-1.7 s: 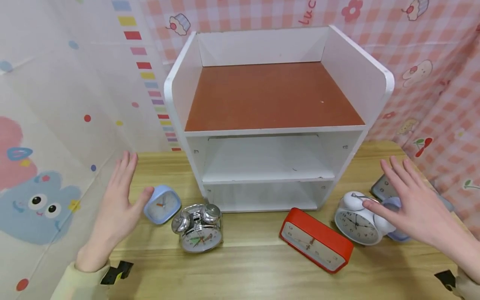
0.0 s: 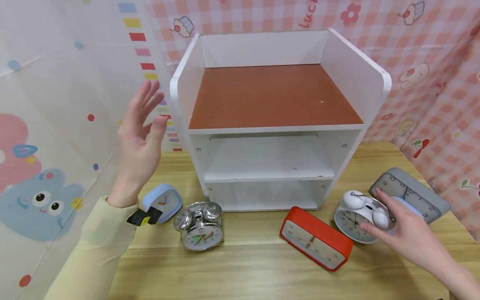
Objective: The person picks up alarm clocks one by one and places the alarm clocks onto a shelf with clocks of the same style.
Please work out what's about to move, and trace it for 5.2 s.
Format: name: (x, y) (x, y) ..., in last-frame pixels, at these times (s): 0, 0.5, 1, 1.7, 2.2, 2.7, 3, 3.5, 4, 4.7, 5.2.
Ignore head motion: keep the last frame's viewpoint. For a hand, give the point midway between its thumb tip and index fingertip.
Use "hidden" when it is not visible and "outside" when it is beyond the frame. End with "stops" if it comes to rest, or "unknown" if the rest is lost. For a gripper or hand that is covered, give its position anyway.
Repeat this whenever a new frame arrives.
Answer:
white twin-bell alarm clock: (361, 218) (361, 218) (361, 218) (361, 218) (360, 217) (364, 215) (369, 212) (373, 209) (366, 206) (344, 187) (330, 169)
left hand: (163, 99) (172, 89) (180, 85) (182, 89) stops
right hand: (361, 205) (359, 206) (358, 206) (358, 208) (357, 206) (360, 204) (366, 203) (370, 202) (364, 201) (347, 182) (330, 162)

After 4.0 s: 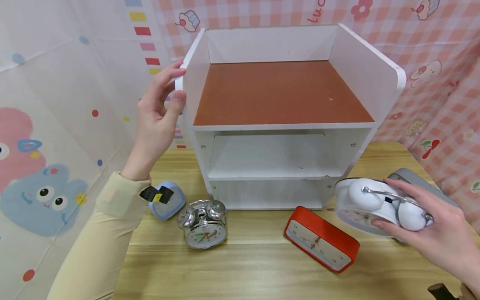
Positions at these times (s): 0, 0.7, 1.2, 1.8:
white twin-bell alarm clock: (375, 208) (353, 188) (339, 169) (318, 135)
right hand: (373, 202) (356, 182) (339, 162) (325, 129)

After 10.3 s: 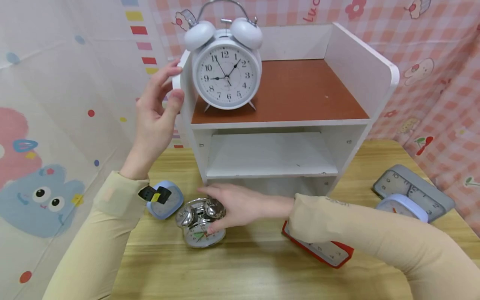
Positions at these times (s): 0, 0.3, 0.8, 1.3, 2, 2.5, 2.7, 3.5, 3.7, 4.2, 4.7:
silver twin-bell alarm clock: (202, 223) (202, 223) (201, 223) (202, 223) (202, 223) (203, 221) (206, 220) (229, 223) (234, 220) (250, 207) (264, 190)
right hand: (203, 207) (202, 207) (201, 211) (203, 217) (204, 218) (205, 217) (207, 215) (230, 216) (235, 214) (251, 201) (269, 185)

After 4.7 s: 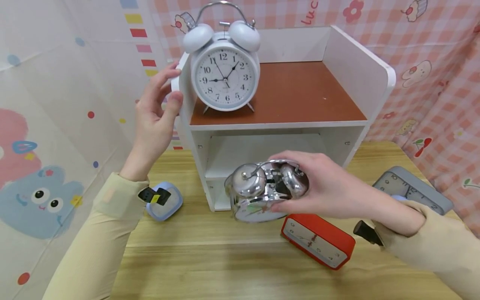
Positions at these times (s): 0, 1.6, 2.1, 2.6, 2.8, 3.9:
silver twin-bell alarm clock: (263, 191) (316, 111) (329, 86) (333, 70) (335, 63) (336, 64)
right hand: (267, 186) (331, 107) (346, 79) unknown

